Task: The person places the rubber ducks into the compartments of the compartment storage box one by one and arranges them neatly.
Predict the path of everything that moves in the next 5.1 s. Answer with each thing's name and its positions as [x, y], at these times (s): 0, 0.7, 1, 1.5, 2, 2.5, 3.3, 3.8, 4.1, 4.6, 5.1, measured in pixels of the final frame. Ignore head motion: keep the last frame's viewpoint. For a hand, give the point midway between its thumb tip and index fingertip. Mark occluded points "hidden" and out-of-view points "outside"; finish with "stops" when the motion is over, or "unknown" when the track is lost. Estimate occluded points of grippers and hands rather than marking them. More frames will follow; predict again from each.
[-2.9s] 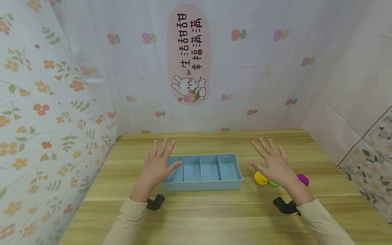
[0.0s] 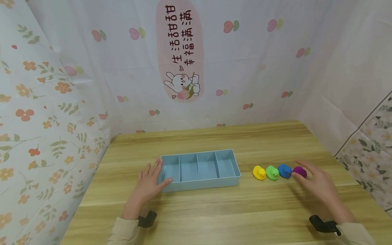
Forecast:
purple rubber duck: [300, 172] [300, 172] [300, 172] [299, 173] [299, 174] [298, 167] [283, 159] [272, 157] [265, 156] [253, 155] [241, 156]
right hand: [298, 167] [304, 174] [305, 174] [304, 174] [305, 175] [304, 168] [288, 160] [277, 158] [270, 158] [258, 157] [246, 157]

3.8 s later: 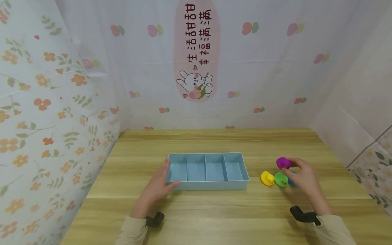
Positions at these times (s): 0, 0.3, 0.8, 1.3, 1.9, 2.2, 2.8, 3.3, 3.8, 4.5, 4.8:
purple rubber duck: [284, 163] [276, 162] [264, 160] [252, 160] [239, 161] [233, 161] [221, 160] [212, 159] [202, 159] [186, 160] [182, 163]
right hand: [288, 164] [281, 164] [268, 162] [256, 162] [244, 163] [237, 163] [225, 162] [215, 161] [205, 160] [188, 162] [184, 165]

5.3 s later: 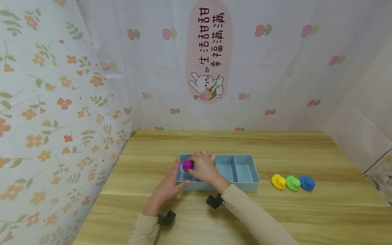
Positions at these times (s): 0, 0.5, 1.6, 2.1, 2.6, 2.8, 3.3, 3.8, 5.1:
right hand: [189, 168] [189, 172] [192, 175] [190, 167] [190, 165] [192, 164] [202, 162] [210, 162] [230, 164]

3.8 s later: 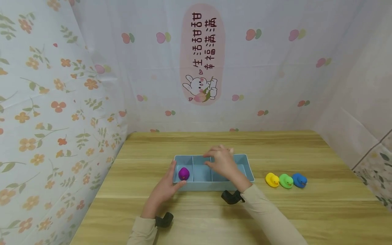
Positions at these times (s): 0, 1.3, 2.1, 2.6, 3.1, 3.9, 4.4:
right hand: [205, 162] [224, 164] [238, 165] [249, 165] [265, 166] [287, 167] [299, 171]

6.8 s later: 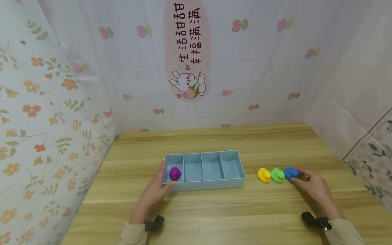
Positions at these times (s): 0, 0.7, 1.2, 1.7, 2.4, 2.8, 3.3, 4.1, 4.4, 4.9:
blue rubber duck: [292, 174] [293, 171] [289, 168] [282, 166] [268, 165] [259, 165] [249, 165] [236, 166] [227, 166] [217, 166]
right hand: [297, 174] [299, 171] [295, 169] [287, 166] [272, 166] [264, 164] [253, 165] [239, 167] [231, 167] [220, 167]

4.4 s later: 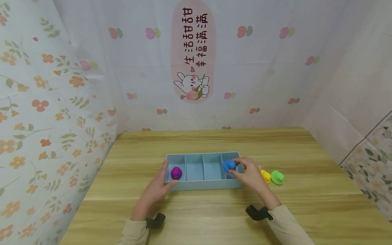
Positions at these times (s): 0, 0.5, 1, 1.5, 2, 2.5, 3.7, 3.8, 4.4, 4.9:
blue rubber duck: [230, 166] [220, 166] [210, 164] [201, 163] [194, 166] [194, 167] [193, 172] stops
right hand: [232, 168] [222, 167] [212, 165] [203, 165] [196, 167] [195, 169] [198, 174] [197, 174] [199, 169] [209, 166]

